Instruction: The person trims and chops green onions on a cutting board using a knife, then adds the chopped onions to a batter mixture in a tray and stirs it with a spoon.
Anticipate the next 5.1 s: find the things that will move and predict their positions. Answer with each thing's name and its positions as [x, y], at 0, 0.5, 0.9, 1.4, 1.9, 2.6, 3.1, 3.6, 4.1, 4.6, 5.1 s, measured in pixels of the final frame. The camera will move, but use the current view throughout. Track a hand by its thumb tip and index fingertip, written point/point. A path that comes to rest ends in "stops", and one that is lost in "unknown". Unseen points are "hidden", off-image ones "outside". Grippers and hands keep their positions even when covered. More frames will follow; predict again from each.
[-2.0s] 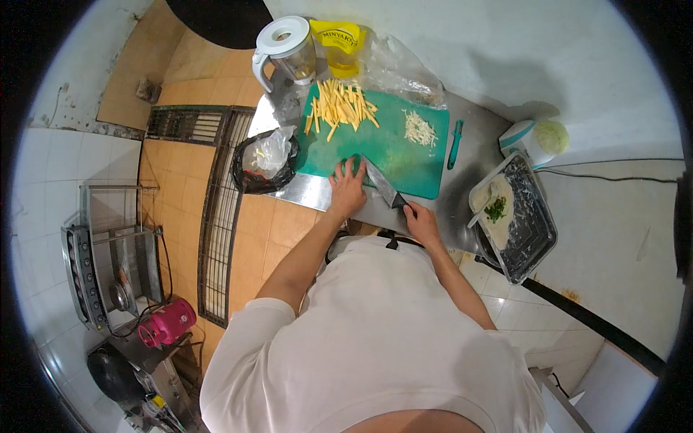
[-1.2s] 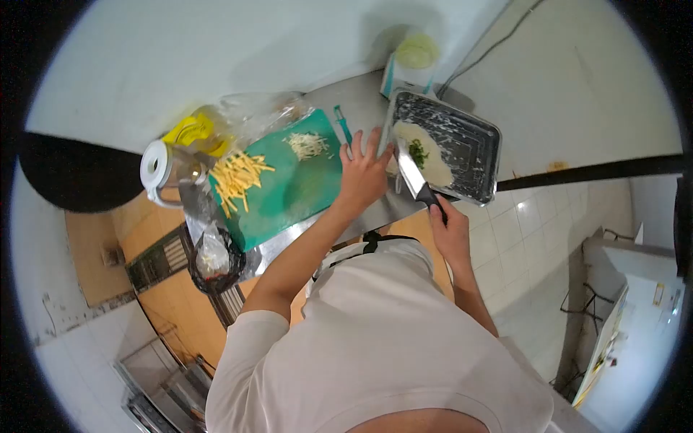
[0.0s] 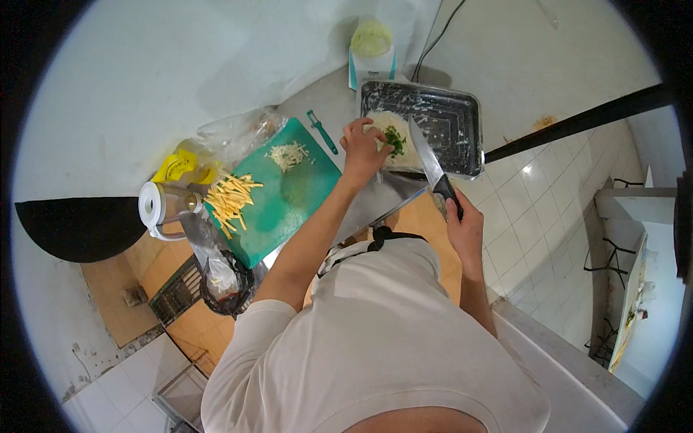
black-handled kitchen knife: [433, 169] [415, 164] [319, 192] [298, 197] [316, 194] stops
rectangular metal tray of batter: [421, 129] [421, 129] [421, 129] [421, 129] [421, 129] [419, 134] [394, 143] [299, 155] [257, 170] [244, 180] [246, 182]
metal spoon: [381, 173] [381, 173] [381, 173] [381, 173] [376, 166] [409, 146] [407, 150] [315, 134] [289, 179] [276, 184] [246, 171]
left hand: [387, 150]/[382, 142] [365, 144]/[361, 147] [296, 222]/[294, 226] [285, 274]/[267, 260] [333, 171]/[325, 154] [361, 121]/[360, 125] [345, 154]/[340, 149] [253, 207]/[268, 193] [222, 244]/[237, 222] [202, 261]/[222, 230] [192, 255]/[212, 225]
right hand: [450, 200]/[455, 189] [433, 198]/[436, 186] [346, 211]/[340, 192] [323, 202]/[315, 185] [376, 188]/[383, 168] [429, 158]/[431, 154] [437, 149]/[435, 143] [344, 119]/[338, 114] [321, 155]/[301, 162] [313, 145]/[280, 158] [271, 139]/[244, 152]

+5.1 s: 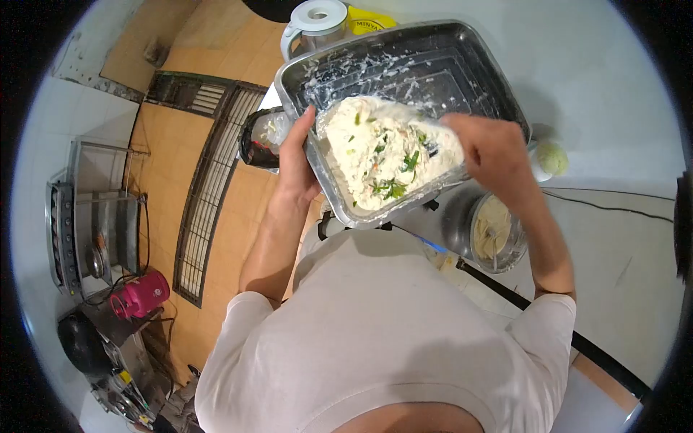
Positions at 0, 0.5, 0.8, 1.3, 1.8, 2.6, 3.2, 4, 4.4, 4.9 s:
rectangular metal tray of batter: [398, 117] [403, 113] [411, 117] [405, 120] [410, 142] [408, 125] [417, 122] [415, 120] [417, 124] [429, 119]
metal spoon: [417, 118] [407, 122] [400, 121] [437, 124] [372, 189] [399, 149] [466, 147] [441, 127] [422, 175] [427, 204]
left hand: [309, 107]/[341, 105] [307, 106]/[339, 104] [310, 92]/[346, 93] [303, 93]/[345, 94] [306, 83]/[348, 92] [311, 101]/[350, 106] [312, 109]/[353, 108] [308, 100]/[355, 101] [311, 106]/[354, 104] [320, 113]/[360, 103]
right hand: [462, 135]/[446, 120] [464, 145]/[451, 126] [446, 125]/[429, 114] [484, 153]/[477, 135] [416, 239]/[405, 217] [426, 171]/[427, 172] [496, 167]/[492, 156] [478, 145]/[473, 132] [476, 205]/[464, 192] [490, 214]/[477, 202]

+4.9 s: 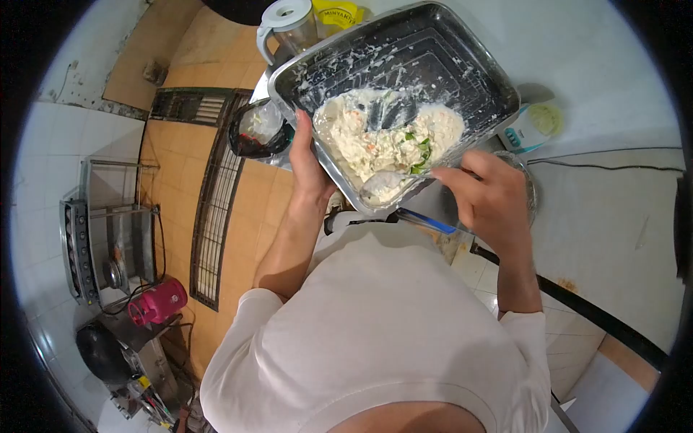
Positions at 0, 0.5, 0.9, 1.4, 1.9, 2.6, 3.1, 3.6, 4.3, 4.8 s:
metal spoon: [401, 179] [408, 147] [413, 135] [428, 141] [460, 119] [414, 156] [433, 104] [410, 131] [388, 122] [396, 73]
left hand: [295, 110]/[332, 98] [297, 108]/[336, 97] [293, 102]/[337, 93] [293, 103]/[332, 92] [305, 111]/[341, 101] [300, 103]/[343, 92] [296, 102]/[339, 92] [298, 99]/[336, 90] [284, 97]/[332, 93] [284, 100]/[331, 93]
right hand: [460, 180]/[442, 168] [463, 156]/[447, 142] [473, 135]/[458, 126] [481, 127]/[466, 120] [500, 121]/[492, 115] [479, 157]/[462, 141] [473, 127]/[465, 112] [466, 150]/[449, 133] [455, 125]/[435, 113] [450, 77]/[439, 67]

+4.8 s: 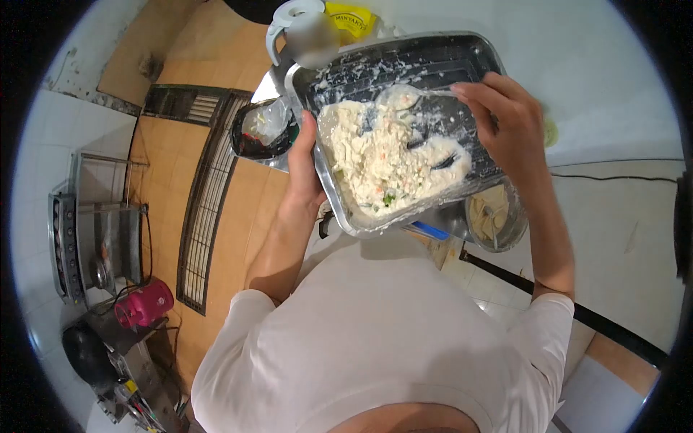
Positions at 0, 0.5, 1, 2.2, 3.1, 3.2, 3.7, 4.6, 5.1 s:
rectangular metal tray of batter: [396, 126] [410, 127] [400, 121] [413, 105] [414, 110] [415, 109] [414, 108] [413, 103] [417, 103]
metal spoon: [417, 94] [405, 143] [401, 87] [455, 97] [446, 138] [453, 124] [431, 128] [432, 131] [452, 134]
left hand: [303, 109]/[347, 106] [306, 96]/[351, 95] [301, 98]/[350, 91] [312, 91]/[353, 82] [318, 95]/[355, 88] stops
right hand: [467, 102]/[458, 92] [456, 143]/[444, 133] [465, 96]/[450, 82] [500, 110]/[490, 97] [483, 158]/[475, 142] [500, 147]/[491, 131] [475, 150]/[461, 130] [483, 149]/[468, 132] [502, 139]/[492, 123]

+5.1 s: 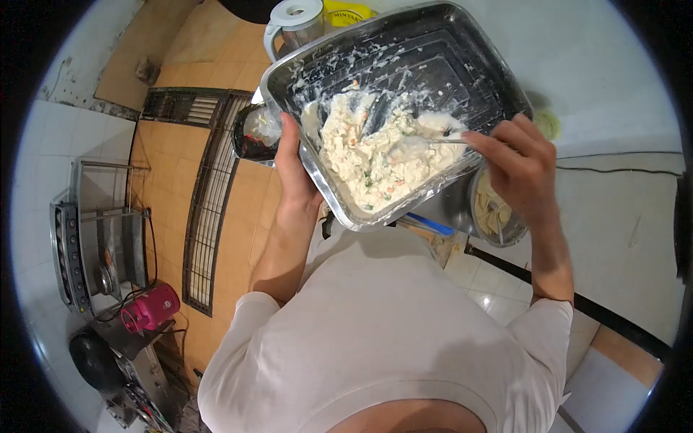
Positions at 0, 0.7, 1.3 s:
metal spoon: [430, 142] [403, 150] [400, 152]
right hand: [488, 145]/[475, 128] [459, 171]/[441, 151] [452, 181]/[436, 162]

